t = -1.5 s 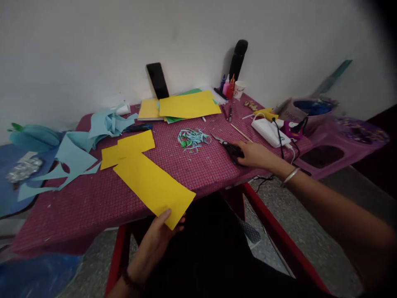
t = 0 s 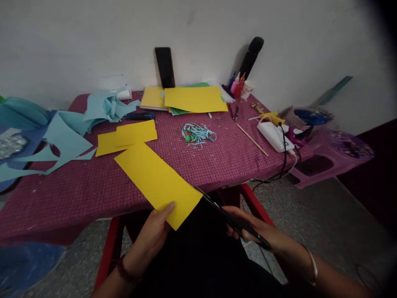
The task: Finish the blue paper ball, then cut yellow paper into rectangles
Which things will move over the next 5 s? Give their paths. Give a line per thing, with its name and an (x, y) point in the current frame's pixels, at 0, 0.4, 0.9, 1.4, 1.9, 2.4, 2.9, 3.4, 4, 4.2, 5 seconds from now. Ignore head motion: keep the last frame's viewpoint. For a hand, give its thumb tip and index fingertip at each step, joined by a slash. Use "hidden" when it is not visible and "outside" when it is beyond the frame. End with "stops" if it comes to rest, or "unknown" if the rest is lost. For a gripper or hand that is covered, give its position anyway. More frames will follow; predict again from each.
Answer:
black-handled scissors: (228, 216) (227, 217) (227, 216) (248, 186) (243, 152) stops
yellow paper strip: (158, 183) (159, 183) (159, 183) (158, 185) (159, 187) (162, 194) (174, 214) (173, 213) (177, 203) (177, 205) (180, 215)
left hand: (175, 203)/(179, 198) (177, 204)/(181, 199) (177, 204)/(182, 198) (172, 203)/(175, 195) (171, 203)/(177, 196) (174, 206)/(181, 198) (181, 226)/(193, 217) (172, 210)/(183, 204) (176, 208)/(181, 201) stops
right hand: (241, 237)/(220, 211) (234, 233)/(217, 211) (234, 230)/(218, 212) (251, 197)/(243, 175) (223, 185)/(216, 182) (206, 202)/(192, 188) (188, 193)/(179, 186) (204, 179)/(197, 176) (235, 223)/(216, 208) (226, 210)/(210, 202) (216, 216)/(193, 218)

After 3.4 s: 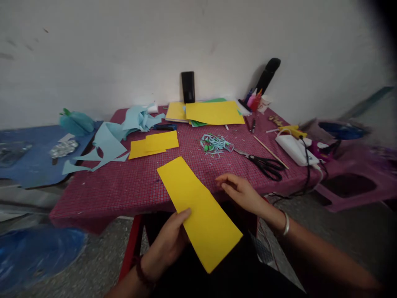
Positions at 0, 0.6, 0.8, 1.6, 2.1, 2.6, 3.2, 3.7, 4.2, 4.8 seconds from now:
yellow paper strip: (198, 209) (200, 203) (200, 204) (206, 210) (204, 209) (164, 201) (129, 194) (137, 184) stops
yellow paper strip: hidden hidden hidden hidden hidden (219, 168) (201, 189) (194, 195) (198, 187) (197, 188)
right hand: (223, 185)/(216, 182) (256, 226)/(237, 211) (247, 212)/(231, 204) (235, 220)/(214, 219) (235, 225)/(212, 216) (228, 175)/(224, 173) (218, 180)/(213, 179) (202, 191)/(198, 189) (207, 180)/(202, 179) (204, 179)/(204, 182)

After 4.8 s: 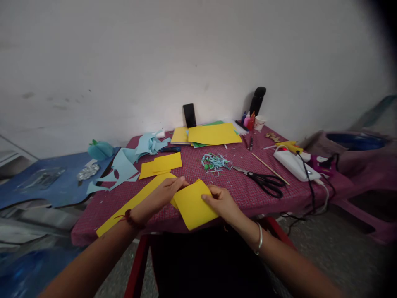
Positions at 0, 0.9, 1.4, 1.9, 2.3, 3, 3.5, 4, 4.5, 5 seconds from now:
black-handled scissors: (261, 180) (261, 180) (261, 180) (258, 177) (261, 181) (222, 222) (220, 211) (233, 222) (229, 222) (233, 224)
yellow paper strip: (195, 204) (200, 201) (200, 203) (176, 191) (161, 183) (168, 185) (177, 192) (194, 202) (188, 199) (188, 202)
left hand: (187, 179)/(189, 192) (182, 190)/(179, 203) (192, 204)/(187, 209) unknown
right hand: (202, 196)/(202, 199) (206, 191)/(204, 191) (206, 197)/(215, 206) (261, 182)/(257, 174) (276, 189)/(266, 178) (232, 234)/(204, 218) (229, 215)/(208, 217) (243, 227)/(222, 227) (236, 225)/(218, 221) (244, 225)/(218, 229)

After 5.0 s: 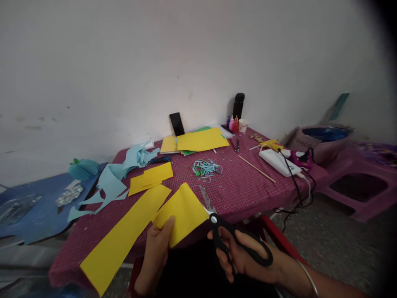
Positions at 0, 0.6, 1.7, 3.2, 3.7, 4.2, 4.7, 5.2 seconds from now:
black-handled scissors: (226, 232) (225, 226) (227, 221) (239, 172) (240, 172) (240, 174) (241, 173) (243, 176)
yellow paper strip: (125, 233) (125, 233) (125, 233) (125, 233) (125, 233) (125, 233) (125, 225) (165, 227)
yellow paper strip: (182, 214) (187, 216) (193, 220) (178, 164) (166, 169) (154, 175) stops
left hand: (175, 217)/(175, 212) (182, 219)/(183, 219) (188, 223)/(186, 220) (173, 162)/(173, 161) unknown
right hand: (236, 231)/(213, 239) (233, 225)/(213, 232) (236, 222)/(222, 234) (246, 179)/(243, 171) (245, 177)/(245, 174) (246, 178)/(245, 175) (248, 177)/(247, 175) (195, 230)/(185, 217)

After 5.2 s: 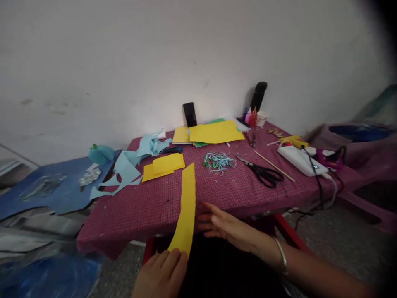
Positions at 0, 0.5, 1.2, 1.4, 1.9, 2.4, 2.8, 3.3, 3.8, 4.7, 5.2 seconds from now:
black-handled scissors: (259, 171) (259, 171) (259, 171) (259, 171) (259, 171) (259, 171) (259, 171) (257, 169) (266, 179) (237, 196) (233, 202)
yellow paper strip: (186, 211) (216, 208) (226, 259) (228, 248) (230, 239) (222, 239) (231, 238) (184, 187) (189, 177) (204, 175) (207, 180)
left hand: (177, 262)/(187, 256) (181, 257)/(193, 254) (210, 216)/(217, 223) (203, 207)/(205, 217) (201, 205)/(199, 191) (206, 212)/(203, 221) (204, 218)/(200, 225) (169, 189)/(172, 181) (172, 181)/(169, 170) (179, 181)/(175, 170) (183, 183)/(179, 175)
right hand: (211, 218)/(200, 205) (216, 202)/(212, 200) (212, 247)/(205, 251) (218, 214)/(211, 204) (215, 210)/(225, 222) (214, 215)/(220, 224) (214, 214)/(220, 224) (267, 176)/(262, 167) (268, 190)/(258, 167) (268, 193)/(236, 194) (256, 205)/(230, 204)

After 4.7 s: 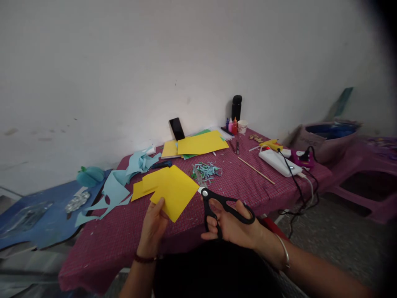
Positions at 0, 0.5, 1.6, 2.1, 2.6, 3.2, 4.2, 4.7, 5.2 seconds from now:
black-handled scissors: (217, 207) (215, 214) (217, 206) (218, 205) (238, 178) (244, 180) stops
yellow paper strip: (176, 192) (176, 197) (188, 202) (193, 204) (170, 208) (149, 179) (165, 193) (175, 201) (175, 205)
left hand: (164, 197)/(161, 187) (168, 199)/(165, 191) (178, 206)/(177, 211) (180, 210)/(179, 215) (156, 213)/(154, 215) (141, 179)/(141, 176) unknown
right hand: (237, 202)/(213, 206) (229, 214)/(208, 216) (230, 202)/(216, 211) (228, 200)/(214, 211) (238, 183)/(239, 179) (198, 180)/(195, 181) (186, 185)/(184, 185) (198, 190)/(189, 179) (189, 178)/(191, 178)

